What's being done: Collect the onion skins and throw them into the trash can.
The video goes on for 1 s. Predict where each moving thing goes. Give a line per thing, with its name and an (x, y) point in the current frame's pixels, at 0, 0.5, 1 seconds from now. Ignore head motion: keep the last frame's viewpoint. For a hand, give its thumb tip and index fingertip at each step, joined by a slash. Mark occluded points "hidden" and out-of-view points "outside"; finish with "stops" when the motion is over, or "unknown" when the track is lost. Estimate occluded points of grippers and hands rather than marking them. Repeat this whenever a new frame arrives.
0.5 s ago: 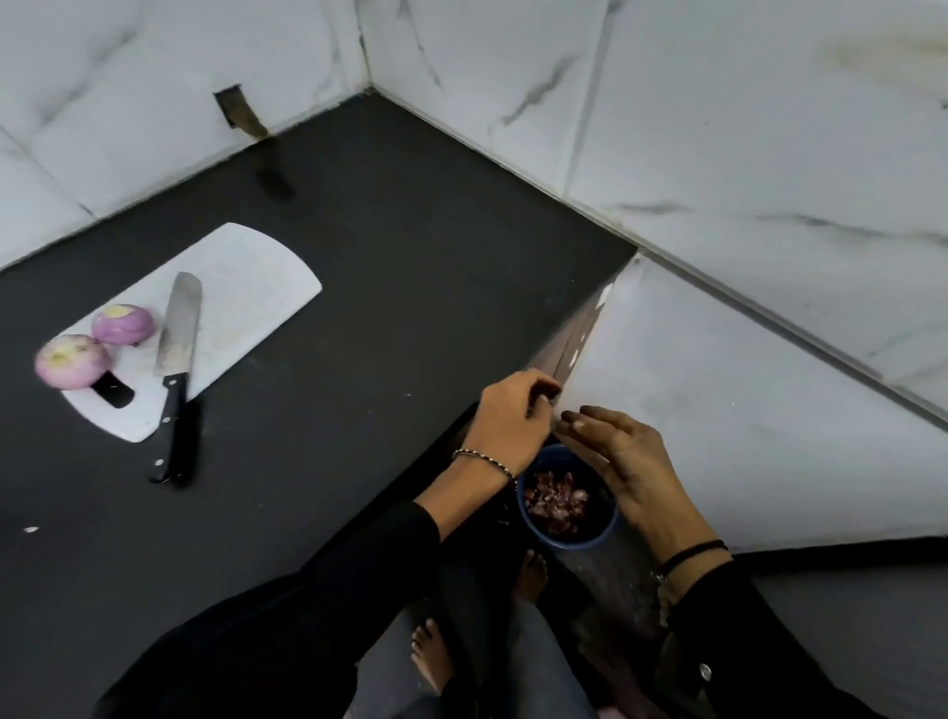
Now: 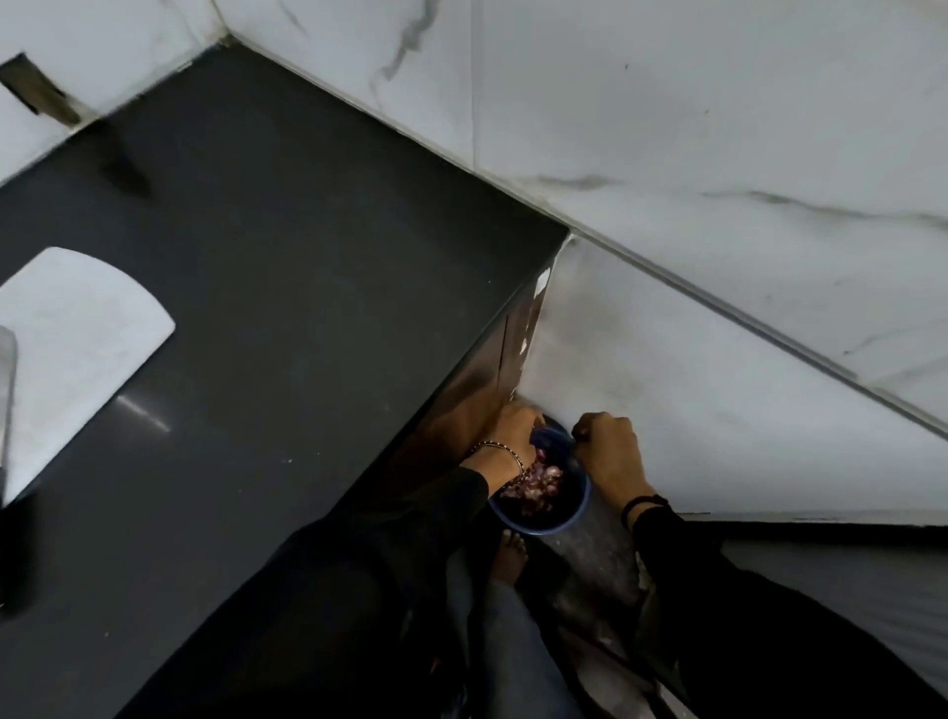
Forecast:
onion skin scraps: (506, 420) (537, 387) (285, 367)
left hand: (531, 440)/(537, 425) (528, 385)/(529, 382) (275, 379)/(284, 357)
right hand: (584, 447)/(577, 442) (543, 399)/(539, 397) (298, 368)/(296, 377)

